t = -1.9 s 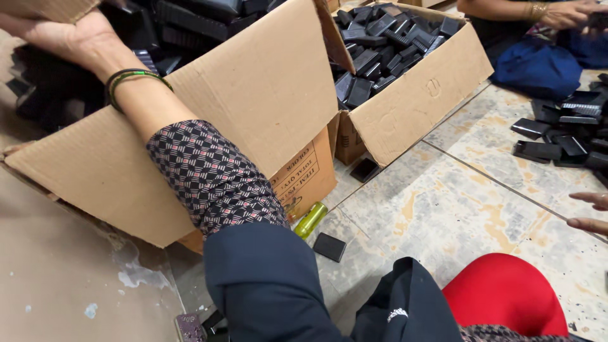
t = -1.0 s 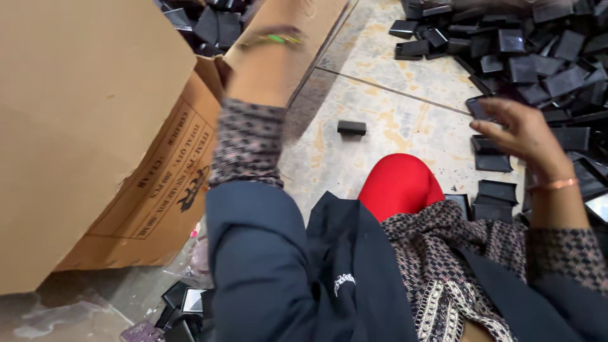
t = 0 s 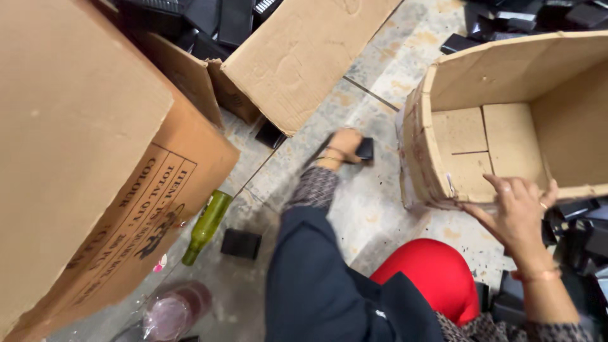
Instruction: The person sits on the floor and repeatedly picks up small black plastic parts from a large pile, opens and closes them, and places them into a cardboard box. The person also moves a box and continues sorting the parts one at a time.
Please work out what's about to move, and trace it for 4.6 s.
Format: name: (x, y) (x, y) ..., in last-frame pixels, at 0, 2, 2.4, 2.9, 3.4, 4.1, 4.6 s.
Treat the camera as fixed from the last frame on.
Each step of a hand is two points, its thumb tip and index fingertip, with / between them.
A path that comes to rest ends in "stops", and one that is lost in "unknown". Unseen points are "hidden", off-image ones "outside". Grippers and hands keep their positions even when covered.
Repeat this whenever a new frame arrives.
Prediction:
open cardboard box with white label and red-printed tape: (513, 123) (456, 136) (461, 140) (391, 132) (381, 142) (456, 92) (607, 178)
small black plastic case: (241, 244) (241, 244) (254, 236) outside hidden hidden hidden
right hand: (463, 207)/(486, 182) (455, 175)/(480, 156) (476, 205)/(484, 192) (399, 204)/(402, 185) (329, 251)/(337, 229) (452, 193)/(477, 183) (539, 289)/(558, 301)

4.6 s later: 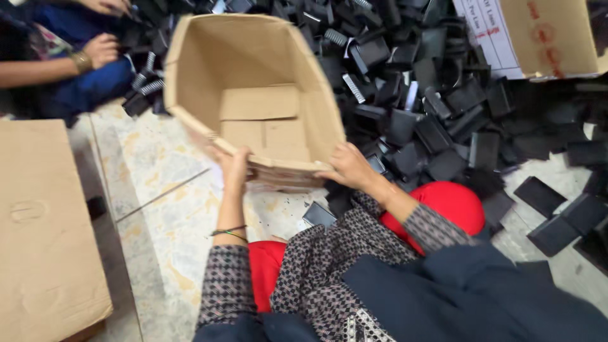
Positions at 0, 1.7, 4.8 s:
open cardboard box with white label and red-printed tape: (255, 105) outside outside
left hand: (243, 152)/(204, 149) outside unknown
right hand: (317, 178)/(334, 168) outside outside

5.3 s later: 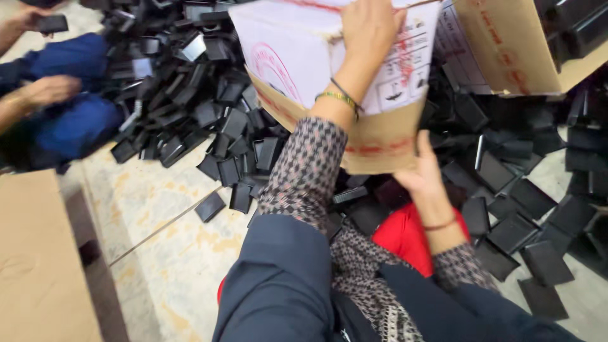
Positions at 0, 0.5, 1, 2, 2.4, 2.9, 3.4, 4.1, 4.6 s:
open cardboard box with white label and red-printed tape: (337, 81) (291, 152) (96, 285) (178, 185) (156, 211) stops
left hand: (405, 14)/(382, 13) (162, 178)/(126, 170) outside (117, 242)/(104, 236) (112, 300)/(126, 289) (246, 266)/(250, 265) (287, 247)/(288, 236) (355, 256)/(341, 231) (314, 303)/(297, 299)
right hand: (421, 126)/(394, 123) (370, 161)/(353, 127) (186, 335)/(153, 331) (228, 258)/(230, 251) (251, 229)/(238, 217) (258, 261)/(242, 246) (287, 247)/(280, 225) (377, 192)/(383, 168) (388, 281)/(399, 251)

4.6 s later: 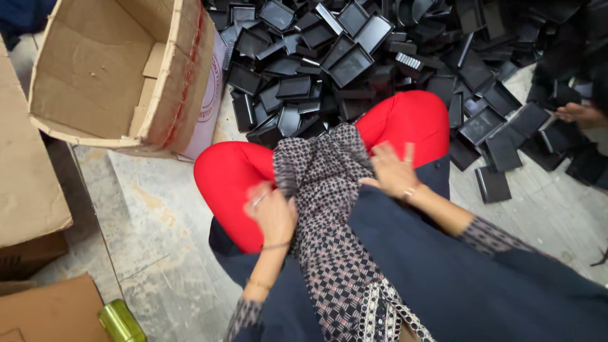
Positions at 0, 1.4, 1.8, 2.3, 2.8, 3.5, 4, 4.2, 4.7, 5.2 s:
small black plastic case: hidden hidden hidden (235, 110) (277, 85) (275, 91) (269, 78) (284, 78) (274, 94) (119, 56)
left hand: (290, 193)/(274, 189) (300, 180)/(280, 159) (273, 94)/(276, 102) (249, 110)/(234, 109) (297, 106)/(304, 105) (247, 108)/(275, 96) (283, 107)/(272, 89) (286, 107)/(282, 93) (277, 115)/(270, 123) (232, 77)/(208, 66)
right hand: (362, 178)/(375, 153) (363, 151)/(362, 133) (316, 100)/(321, 99) (283, 98)/(279, 90) (311, 101)/(309, 89) (296, 137)/(294, 110) (302, 118)/(295, 107) (315, 114)/(308, 109) (304, 137)/(298, 126) (353, 84)/(359, 65)

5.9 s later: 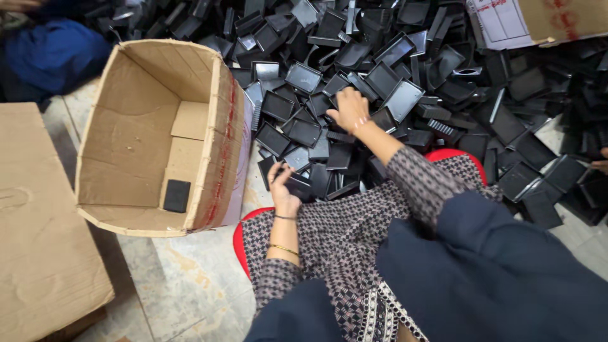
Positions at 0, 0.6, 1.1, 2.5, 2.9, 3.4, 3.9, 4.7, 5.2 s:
small black plastic case: (296, 185) (348, 201) (326, 172) (186, 97) stops
small black plastic case: hidden hidden hidden (309, 180) (282, 181) (354, 157) (346, 173) (317, 167) (213, 137)
left hand: (294, 167)/(284, 159) (334, 167)/(349, 170) (298, 155)/(315, 145) (291, 161)/(296, 162) (265, 156)/(267, 158) (336, 151)/(336, 156) (310, 154)/(318, 146) (300, 166)/(287, 162) (320, 171)/(301, 144)
right hand: (325, 112)/(333, 99) (376, 153)/(371, 149) (340, 181)/(343, 154) (317, 188)/(319, 186) (300, 139)/(296, 132) (349, 171)/(361, 143) (337, 191)/(339, 160) (345, 179)/(347, 166) (344, 162)/(347, 157)

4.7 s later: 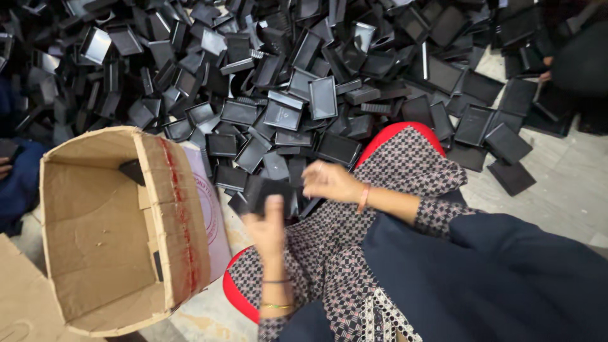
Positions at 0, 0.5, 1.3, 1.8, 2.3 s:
small black plastic case: (269, 197) (147, 221) stops
left hand: (258, 198)/(247, 197) (283, 191)/(256, 172) (279, 175)/(284, 166) (258, 186)/(261, 170) (282, 186)/(269, 173)
right hand: (311, 187)/(308, 173) (302, 173)/(303, 166) (305, 203)/(297, 173) (298, 211)/(290, 183) (303, 192)/(298, 183)

